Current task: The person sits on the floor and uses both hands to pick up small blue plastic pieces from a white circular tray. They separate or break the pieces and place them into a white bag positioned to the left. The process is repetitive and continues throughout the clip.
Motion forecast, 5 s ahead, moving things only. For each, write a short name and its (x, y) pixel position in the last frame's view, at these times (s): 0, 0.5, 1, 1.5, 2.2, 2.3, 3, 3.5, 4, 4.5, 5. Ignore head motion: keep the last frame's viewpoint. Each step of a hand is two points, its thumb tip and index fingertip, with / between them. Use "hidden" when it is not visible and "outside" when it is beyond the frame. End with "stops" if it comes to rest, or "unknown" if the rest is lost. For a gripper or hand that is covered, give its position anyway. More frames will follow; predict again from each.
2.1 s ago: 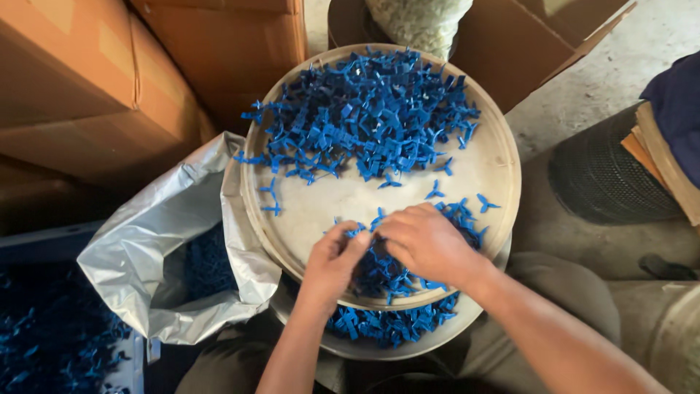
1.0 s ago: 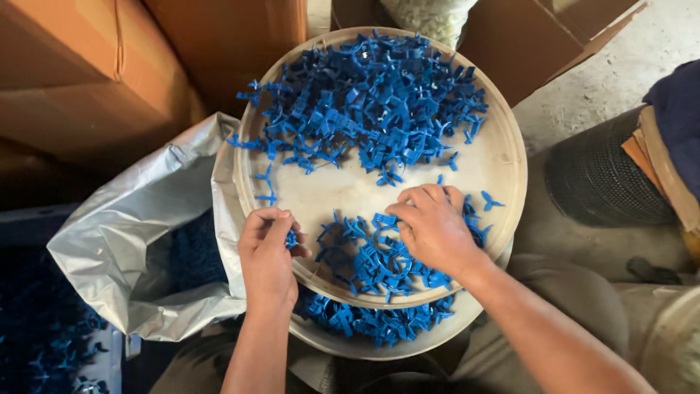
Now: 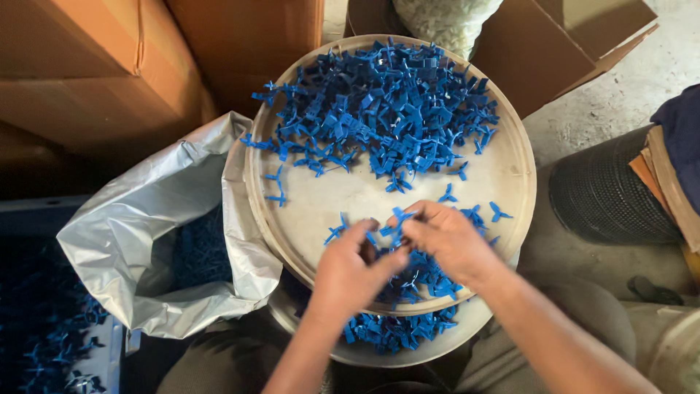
small pile of blue plastic pieces: (416, 263) (444, 240) (406, 271) (405, 267) (441, 244) (441, 244) (441, 244) (395, 266) (411, 266) (405, 265) (433, 258)
handful of blue plastic pieces: (370, 252) (341, 251) (311, 250) (307, 262) (366, 267) (373, 267) (358, 240) (296, 232) (321, 263) (331, 265) (309, 253)
left hand: (401, 258)/(381, 234) (376, 273)/(367, 277) (302, 223)/(307, 228) (304, 237)/(303, 238) (395, 274)/(384, 278) (394, 270)/(388, 276) (367, 239)/(369, 247) (309, 218)/(311, 210) (318, 228)/(322, 229) (320, 223)/(332, 236) (318, 232)/(315, 230)
right hand: (410, 227)/(402, 225) (386, 272)/(389, 255) (403, 239)/(401, 222) (391, 231)/(389, 220) (380, 246)/(381, 236) (386, 236)/(386, 228) (374, 273)/(375, 249) (432, 253)/(418, 236) (381, 243)/(377, 237) (363, 251)/(353, 231) (379, 251)/(376, 242)

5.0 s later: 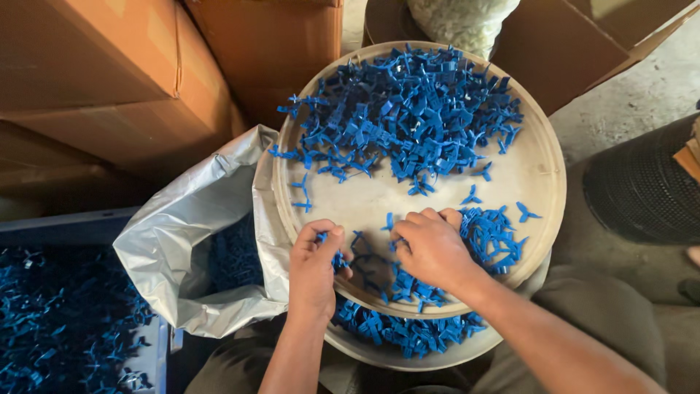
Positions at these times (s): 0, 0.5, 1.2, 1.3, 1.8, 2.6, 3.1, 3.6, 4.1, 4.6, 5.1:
small pile of blue plastic pieces: (455, 254) (450, 267) (451, 263) (451, 263) (434, 267) (467, 244) (467, 244) (433, 264) (452, 254) (441, 265) (447, 261)
handful of blue plastic pieces: (332, 252) (362, 271) (370, 246) (369, 245) (327, 257) (343, 247) (342, 250) (312, 250) (332, 258) (196, 263) hidden
left hand: (341, 232)/(338, 230) (367, 236)/(369, 243) (387, 243)/(389, 248) (388, 243)/(388, 250) (327, 226)/(327, 217) (364, 241)/(362, 249) (358, 240)/(356, 248) (313, 223)/(318, 229) (343, 244)/(345, 245) (165, 246)/(173, 249) (299, 213)/(282, 192)
right hand: (401, 248)/(397, 240) (405, 237)/(388, 217) (404, 240)/(404, 232) (401, 241)/(405, 234) (416, 241)/(423, 239) (384, 281)/(379, 263) (391, 297)/(398, 294) (426, 219)/(427, 198) (415, 217)/(416, 217) (427, 275)/(427, 263) (447, 275)/(428, 247)

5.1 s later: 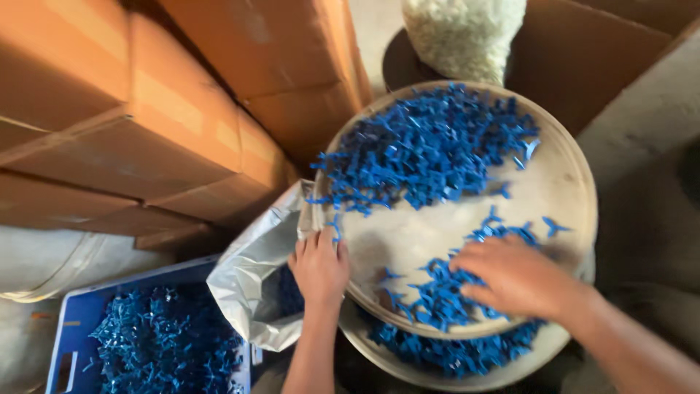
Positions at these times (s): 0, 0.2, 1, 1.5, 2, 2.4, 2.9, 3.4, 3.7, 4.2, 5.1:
white round tray: (455, 209) (455, 209) (455, 209) (455, 209) (455, 209) (455, 209) (455, 209) (455, 209) (455, 209) (433, 199) (430, 190)
small pile of blue plastic pieces: (465, 280) (463, 281) (482, 278) (451, 274) (449, 275) (449, 264) (447, 278) (452, 284) (452, 268) stops
left hand: (337, 245)/(322, 228) (335, 232)/(330, 225) (405, 246)/(405, 241) (265, 283)/(258, 278) (427, 311)/(407, 284) (451, 279)/(423, 260) (441, 311)/(433, 300) (436, 362)/(424, 347) (432, 352)/(411, 348) (436, 319)/(401, 308) (424, 299)/(412, 303)
right hand: (466, 294)/(447, 267) (480, 286)/(464, 255) (513, 238)/(508, 226) (499, 242)/(493, 226) (486, 292)/(484, 246) (478, 290)/(474, 254) (474, 331)/(458, 304) (486, 379)/(468, 364) (505, 373)/(491, 360) (511, 269)/(513, 244) (432, 281)/(427, 247)

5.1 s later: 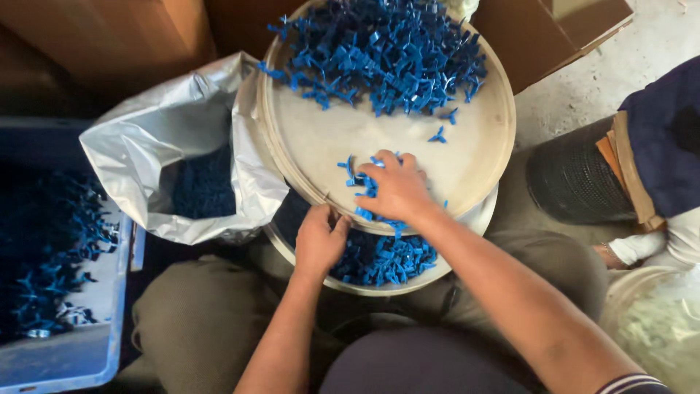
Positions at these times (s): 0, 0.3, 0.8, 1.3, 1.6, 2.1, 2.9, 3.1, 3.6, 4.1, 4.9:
small pile of blue plastic pieces: (377, 195) (393, 199) (401, 215) (408, 202) (408, 202) (381, 199) (409, 204) (408, 212) (388, 249) stops
left hand: (347, 219)/(333, 222) (348, 212)/(333, 218) (347, 211)/(334, 219) (341, 210)/(325, 222) (343, 206)/(328, 220) (333, 200)/(326, 218) (341, 201)/(333, 218) stops
right hand: (360, 203)/(361, 170) (384, 207)/(385, 181) (404, 233)/(402, 204) (410, 244)/(407, 234) (432, 135)/(436, 121) (337, 187)/(330, 158) (404, 212)/(401, 201) (399, 223)/(398, 210) (395, 212)/(386, 202) (418, 228)/(416, 219) (412, 245)/(406, 234)

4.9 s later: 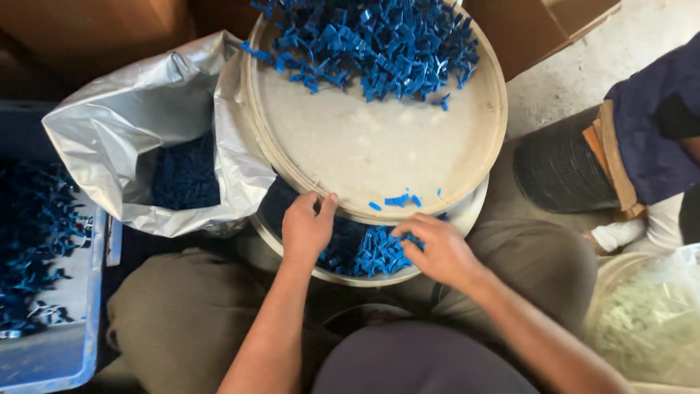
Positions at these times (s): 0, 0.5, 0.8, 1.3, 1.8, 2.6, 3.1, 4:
white round tray: (374, 98) (378, 93) (377, 97) (375, 100) (373, 98) (372, 97) (356, 85) (356, 85)
small pile of blue plastic pieces: (380, 251) (380, 251) (380, 251) (380, 251) (396, 236) (383, 241) (305, 222) (391, 241)
left hand: (334, 196)/(323, 210) (334, 193)/(323, 207) (335, 194)/(322, 208) (335, 195)/(324, 210) (337, 197)/(325, 212) (332, 184)/(324, 205) (407, 237)/(387, 234) (382, 283)/(367, 271)
right hand: (406, 245)/(399, 234) (393, 195)/(389, 184) (400, 252)/(393, 237) (383, 301)/(375, 279) (338, 269)/(343, 268) (380, 195)/(381, 169) (320, 253)/(295, 233) (299, 226)/(286, 202)

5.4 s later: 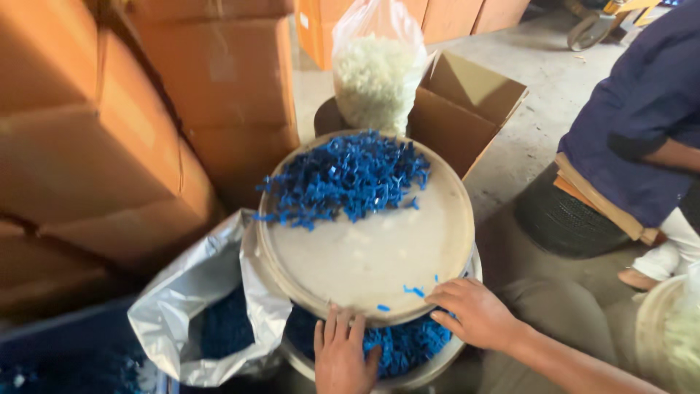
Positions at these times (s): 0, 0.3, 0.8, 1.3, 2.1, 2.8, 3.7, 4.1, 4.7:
white round tray: (366, 228) (364, 233) (372, 254) stops
large pile of blue plastic pieces: (345, 178) (345, 178) (345, 178) (351, 200) (347, 198) stops
left hand: (376, 350)/(360, 309) (370, 345)/(350, 314) (374, 323)/(365, 304) (356, 262)/(336, 228) (345, 252)/(326, 227) (357, 280)/(351, 284) (349, 275)/(347, 274) (352, 274)/(347, 277) (381, 294)/(376, 297)
right hand: (434, 320)/(430, 302) (433, 319)/(429, 303) (425, 265)/(417, 240) (379, 272)/(371, 234) (388, 247)/(385, 248) (386, 277)/(388, 272) (394, 268)/(398, 257) (425, 257)/(420, 251) (397, 295)/(399, 291)

